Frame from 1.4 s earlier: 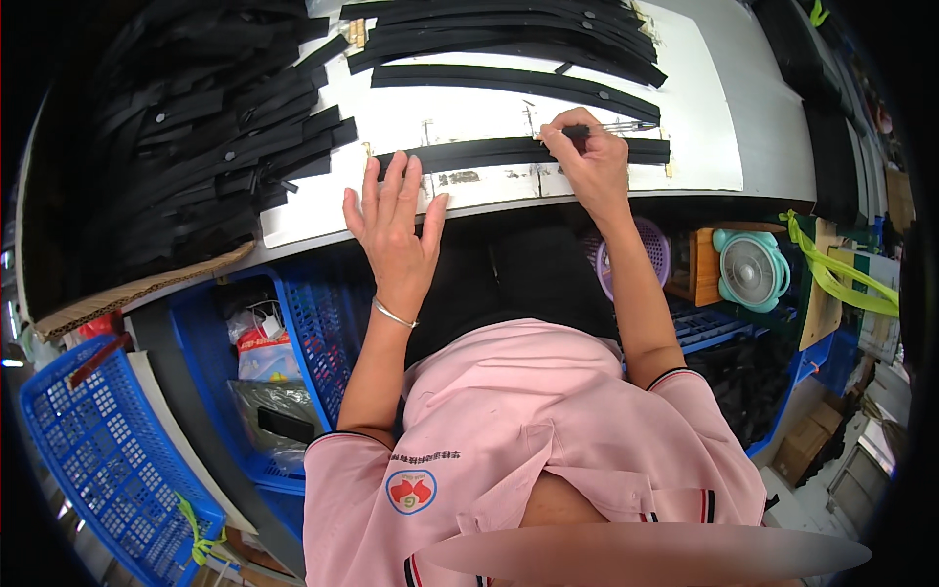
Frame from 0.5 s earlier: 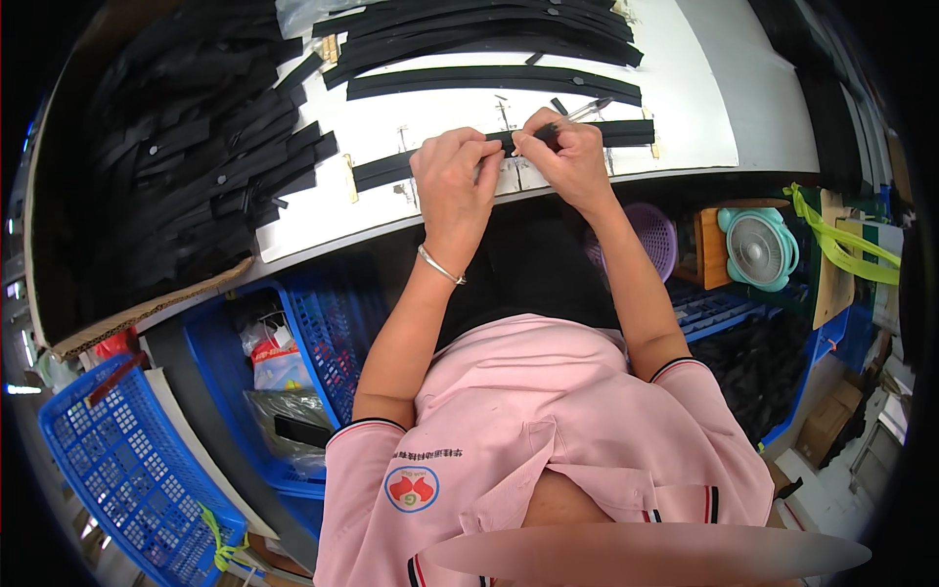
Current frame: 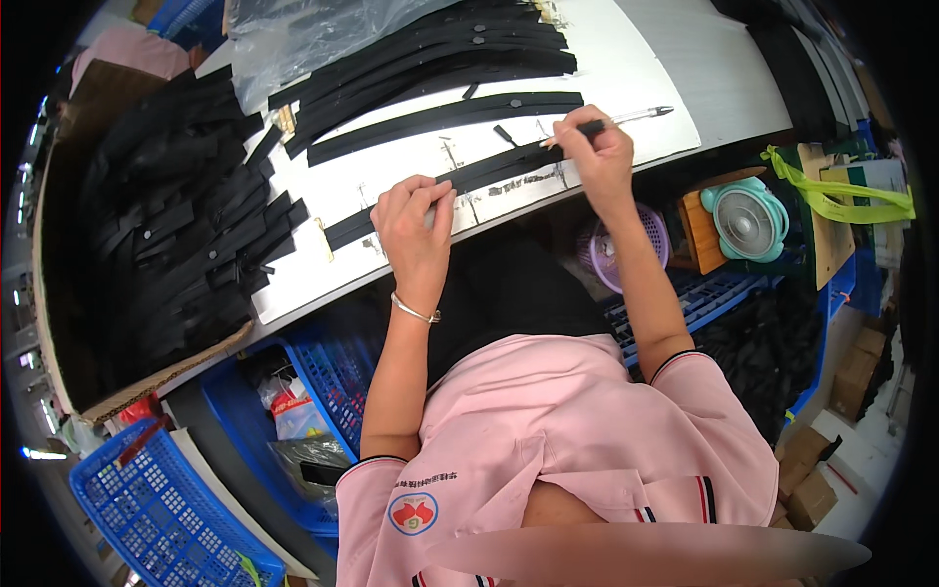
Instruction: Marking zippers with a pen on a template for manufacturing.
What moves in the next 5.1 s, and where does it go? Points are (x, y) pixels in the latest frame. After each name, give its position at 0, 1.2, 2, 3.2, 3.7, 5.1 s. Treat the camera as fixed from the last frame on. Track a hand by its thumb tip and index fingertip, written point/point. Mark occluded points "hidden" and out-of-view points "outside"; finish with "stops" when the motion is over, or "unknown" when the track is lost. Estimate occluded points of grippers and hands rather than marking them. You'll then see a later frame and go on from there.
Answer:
pen with black grip: (607, 125) (598, 127) (625, 132) (581, 161) (620, 210) (428, 178)
black zipper: (467, 178) (450, 187) (429, 135) (444, 123) stops
black zipper: hidden hidden hidden (394, 214) (470, 185) (474, 182)
left hand: (450, 195)/(445, 189) (534, 162)/(535, 152) (518, 142)/(504, 102) (502, 164)/(503, 136) (466, 218)/(459, 187) (414, 249)/(373, 221)
right hand: (555, 128)/(557, 136) (556, 136)/(560, 144) (583, 130)/(585, 137) (557, 146)/(546, 124) (608, 159)/(601, 141) (389, 202)/(390, 201)

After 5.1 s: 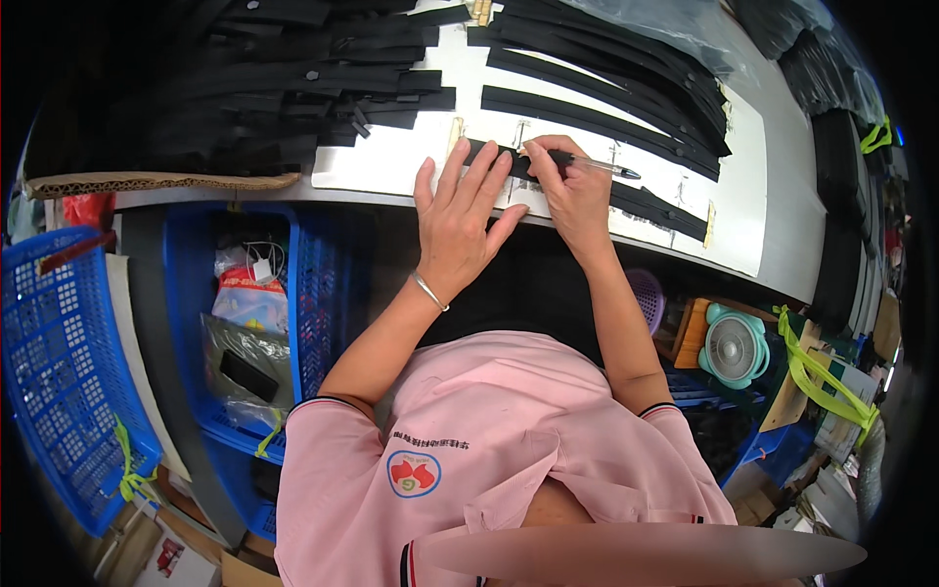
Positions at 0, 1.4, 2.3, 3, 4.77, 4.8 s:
pen with black grip: (580, 161) (658, 197) (649, 198) (715, 223) (720, 243) (719, 243)
black zipper: (605, 191) (586, 185) (586, 185) (603, 190) (597, 133) (597, 133)
left hand: (518, 209)/(505, 160) (544, 225)/(535, 164) (578, 225)/(587, 193) (621, 223)/(631, 199) (578, 156)/(596, 134) (548, 147)/(570, 127)
right hand: (530, 155)/(528, 154) (626, 176)/(616, 180) (613, 186)/(608, 197) (691, 203)/(677, 208) (697, 216)/(685, 216) (697, 216)/(684, 217)

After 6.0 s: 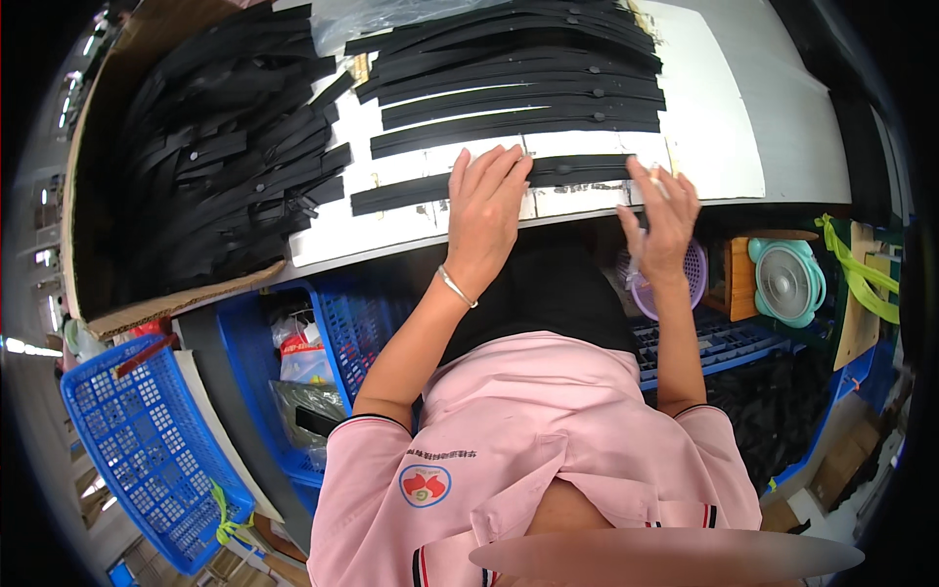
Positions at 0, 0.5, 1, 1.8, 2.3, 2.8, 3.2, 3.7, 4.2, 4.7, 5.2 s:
pen with black grip: (659, 188) (679, 231) (514, 161) (493, 163) (522, 165) (587, 148) (582, 149) (580, 152) (675, 154) (677, 148) (660, 150)
black zipper: (496, 176) (520, 172) (520, 172) (515, 172) (512, 172) (517, 171) (522, 171) stops
left hand: (521, 187)/(528, 161) (445, 225)/(420, 190) (453, 222)/(421, 188) unknown
right hand: (620, 204)/(637, 167) (668, 188)/(674, 165) (468, 157)/(456, 158) (447, 176)/(451, 177) (472, 173)/(469, 182) (542, 142)/(545, 150) (538, 145)/(542, 151) (538, 157)/(539, 165) (635, 142)/(619, 153) (635, 135)/(627, 147) (627, 140)/(625, 150)

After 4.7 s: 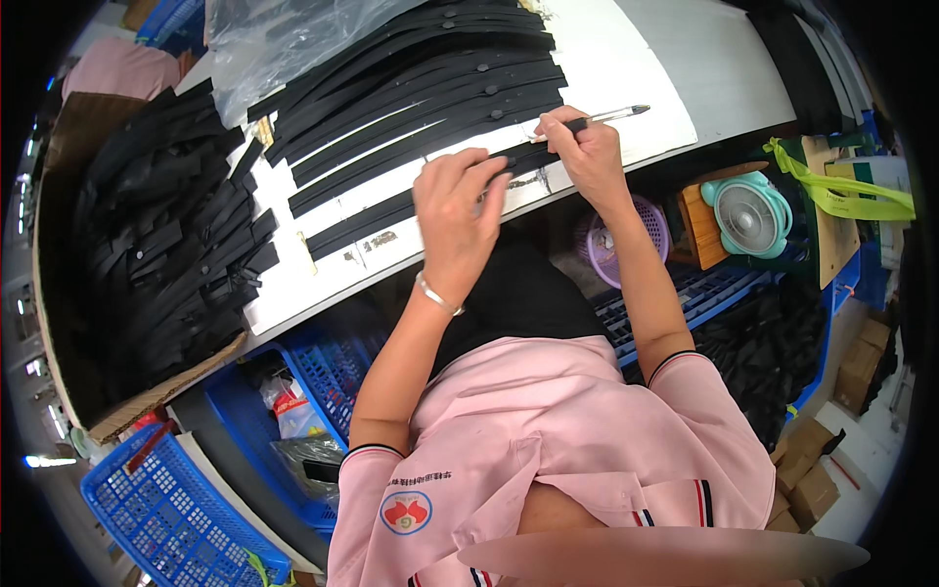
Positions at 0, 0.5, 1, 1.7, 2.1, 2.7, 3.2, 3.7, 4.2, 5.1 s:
pen with black grip: (590, 120) (574, 126) (577, 130) (618, 132) (611, 129) (560, 165) (584, 200) (587, 198) (585, 202) (400, 182)
black zipper: (423, 142) (423, 142) (423, 142) (406, 105) hidden hidden hidden hidden hidden hidden
black zipper: (440, 192) (440, 191) (439, 191) (419, 134) stops
black zipper: hidden hidden hidden hidden (209, 274) (344, 208) (437, 173) (435, 171) (430, 190) (423, 195)
left hand: (502, 181)/(498, 168) (522, 164)/(522, 155) (521, 163)/(521, 154) (486, 123)/(486, 88) (273, 232)/(265, 221) (461, 163)/(459, 137) (440, 197)/(435, 173) (382, 233)/(338, 209) (392, 252)/(346, 227) (401, 256)/(354, 227)
right hand: (543, 120)/(539, 134) (536, 128)/(538, 137) (537, 137)/(540, 146) (572, 125)/(564, 140) (564, 124)/(559, 135) (533, 149)/(525, 122) (565, 186)/(578, 157) (570, 185)/(582, 150) (575, 172)/(574, 142) (368, 205)/(371, 202)

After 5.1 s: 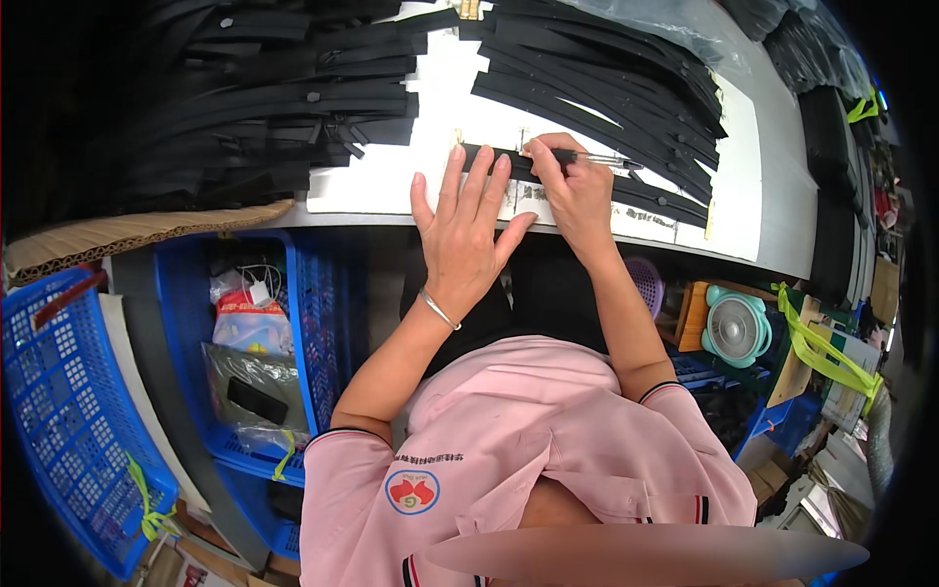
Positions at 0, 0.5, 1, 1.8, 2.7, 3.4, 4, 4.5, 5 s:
pen with black grip: (578, 156) (570, 158) (654, 182) (649, 177) (718, 201) (700, 201) (692, 201) (716, 224) (715, 219)
black zipper: (593, 181) (587, 179) (580, 180) (596, 184) (601, 183) (591, 185) (587, 182) (602, 94) (608, 105)
left hand: (525, 217)/(504, 163) (524, 216)/(503, 163) (515, 217)/(494, 164) (592, 202)/(598, 179) (585, 194)/(586, 184) (654, 209)/(659, 205) (652, 206)/(656, 200) (657, 130)/(672, 103) (542, 128)/(568, 101)
right hand: (532, 153)/(532, 151) (526, 162)/(524, 170) (613, 166)/(600, 171) (615, 163)/(612, 171) (695, 187)/(683, 193) (680, 187)/(672, 194) (671, 194)/(665, 202) (689, 202)/(678, 211) (690, 198)/(679, 203)

